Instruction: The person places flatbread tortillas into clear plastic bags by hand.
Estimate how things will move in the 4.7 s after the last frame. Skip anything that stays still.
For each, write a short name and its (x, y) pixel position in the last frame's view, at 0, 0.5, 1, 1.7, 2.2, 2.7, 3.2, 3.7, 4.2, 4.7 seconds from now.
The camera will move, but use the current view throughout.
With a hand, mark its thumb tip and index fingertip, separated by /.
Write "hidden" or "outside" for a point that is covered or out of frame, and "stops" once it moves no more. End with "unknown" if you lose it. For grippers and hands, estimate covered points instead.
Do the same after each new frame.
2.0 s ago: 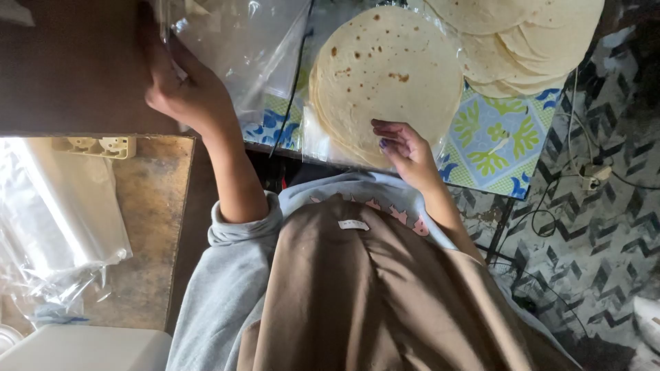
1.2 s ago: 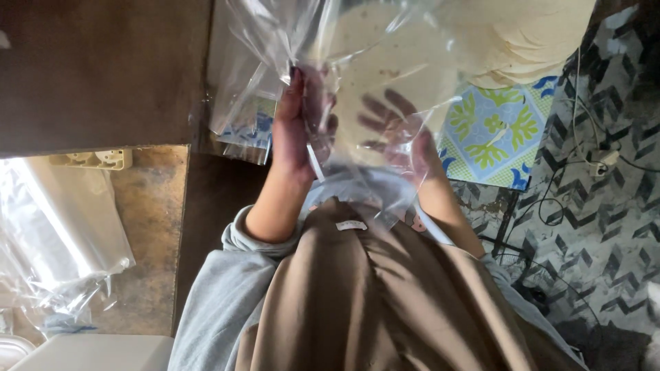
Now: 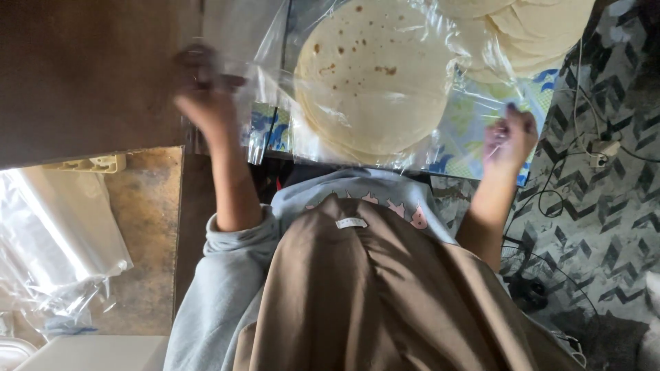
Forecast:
clear plastic sheet: (459, 88) (470, 67) (406, 101) (373, 81) stops
clear plastic sheet: (253, 57) (226, 45) (225, 38) stops
round flour tortilla: hidden hidden hidden hidden hidden hidden outside outside (472, 40) (469, 186)
left hand: (209, 55)/(208, 53) (241, 61)/(230, 23) (335, 103)/(329, 52) (306, 56)/(290, 47) (305, 121)/(293, 107) (374, 83)/(372, 54) (299, 84)/(287, 58) (283, 108)/(281, 91) (278, 103)/(282, 90) (401, 171)/(386, 106)
right hand: (511, 107)/(517, 125) (489, 106)/(497, 103) (480, 162)/(480, 164) (438, 66)/(450, 68) (440, 138)/(455, 114) (390, 76)/(402, 39) (451, 24)/outside outside unknown

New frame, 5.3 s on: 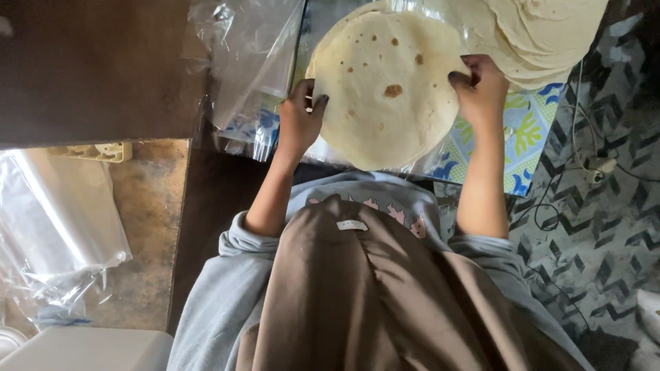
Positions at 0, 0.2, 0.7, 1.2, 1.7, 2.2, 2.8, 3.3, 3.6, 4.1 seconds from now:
clear plastic sheet: (242, 41) (242, 41) (242, 41) (343, 49) (406, 92) (392, 85) stops
left hand: (325, 98)/(318, 84) (325, 86)/(318, 72) (300, 72)/(284, 52) (301, 41)/(306, 38) (350, 95)/(356, 70) (281, 44)/(316, 41) (319, 119)/(315, 110) (316, 141)/(310, 128) (360, 95)/(352, 72) (365, 67)/(328, 32)
right hand: (453, 78)/(465, 62) (461, 73)/(474, 58) (443, 106)/(478, 76) (437, 107)/(466, 83) (510, 99)/(470, 100) (450, 103)/(462, 86) (450, 124)/(470, 107) (444, 153)/(466, 132) (443, 85)/(475, 60) (406, 51)/(441, 22)

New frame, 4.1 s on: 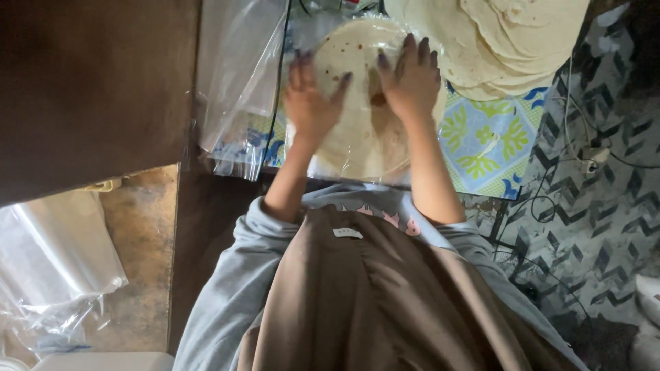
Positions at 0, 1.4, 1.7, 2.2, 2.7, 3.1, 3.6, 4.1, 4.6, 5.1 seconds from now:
clear plastic sheet: (366, 100) (364, 123) (364, 123) (364, 123) hidden hidden hidden hidden hidden hidden
round flour tortilla: hidden hidden (450, 199) (426, 92) (368, 93) (367, 92) (362, 99) stops
clear plastic sheet: hidden hidden hidden hidden hidden hidden (239, 75) (381, 120) (385, 121) (415, 135)
left hand: (344, 79)/(306, 49) (340, 139)/(333, 116) (422, 201)/(417, 139) (368, 84)/(373, 70) (333, 155)/(337, 149) (318, 152)/(315, 140) (210, 65)/(207, 50) (328, 100)/(354, 86) (327, 118)/(347, 106) (354, 181)/(364, 177)

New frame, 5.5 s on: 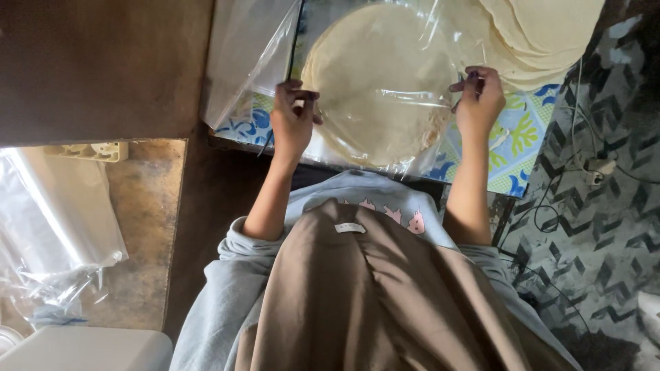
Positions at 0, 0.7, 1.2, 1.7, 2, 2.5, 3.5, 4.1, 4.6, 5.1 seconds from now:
clear plastic sheet: (392, 82) (387, 78) (381, 84) (376, 88) (378, 83) (376, 92) (376, 92) (376, 92) hidden hidden
round flour tortilla: hidden hidden hidden hidden hidden hidden hidden (444, 227) (378, 87) (381, 85)
left hand: (308, 95)/(299, 84) (308, 106)/(296, 94) (307, 126)/(293, 104) (306, 101)/(287, 81) (381, 76)/(376, 42) (282, 93)/(283, 81) (278, 113)/(281, 106) (379, 212)/(396, 173) (319, 94)/(301, 70) (319, 107)/(306, 84)
right hand: (475, 75)/(472, 71) (466, 64)/(468, 64) (448, 116)/(467, 94) (466, 105)/(483, 95) (397, 52)/(413, 22) (482, 7)/outside unknown

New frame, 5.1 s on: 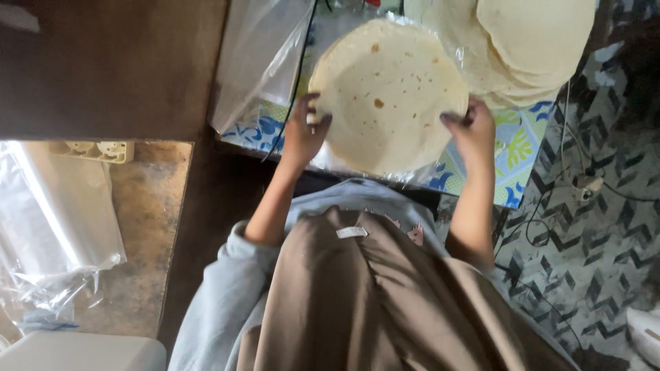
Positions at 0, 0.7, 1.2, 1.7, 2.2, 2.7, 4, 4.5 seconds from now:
clear plastic sheet: hidden (262, 57) (259, 54) (263, 54) (244, 43) (372, 83) (427, 91) (455, 90)
clear plastic sheet: hidden hidden (258, 55) (263, 55) (243, 47) (362, 84) (263, 52) (253, 62)
left hand: (328, 117)/(316, 94) (253, 81)/(248, 68) (243, 65)/(236, 63) (250, 62)/(246, 53) (161, 4)/outside (276, 78)/(288, 72) (220, 53)/(225, 50) (351, 81)/(351, 61)
right hand: (445, 115)/(458, 99) (469, 134)/(476, 125) (476, 132)/(481, 124) (473, 135)/(477, 127) (471, 130)/(474, 123) (399, 136)/(393, 137) (499, 142)/(499, 140) (497, 146)/(492, 152)

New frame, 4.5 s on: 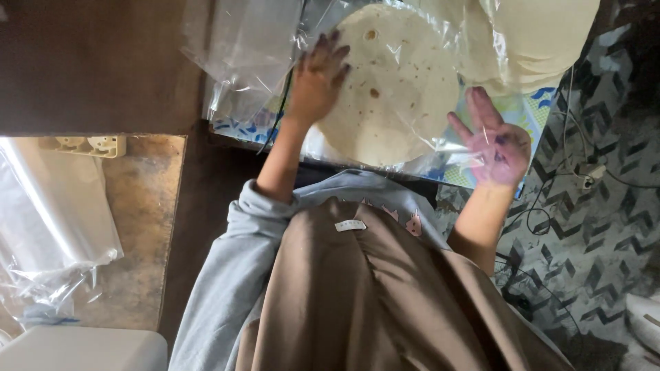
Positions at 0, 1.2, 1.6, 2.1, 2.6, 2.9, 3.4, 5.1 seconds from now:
clear plastic sheet: (454, 77) (378, 82) (444, 67) (383, 85) (377, 84) (381, 84) (382, 86) (381, 92)
left hand: (347, 70)/(347, 49) (316, 91)/(301, 67) (316, 83)/(269, 45) (312, 83)/(291, 70) (308, 92)/(304, 84) (309, 93)/(304, 95) (308, 52)/(306, 37) (326, 115)/(327, 92)
right hand: (498, 135)/(493, 141) (458, 111)/(462, 117) (500, 114)/(511, 92) (449, 106)/(455, 110) (443, 139)/(452, 121) (442, 137)/(446, 126) (452, 108)/(467, 101) unknown

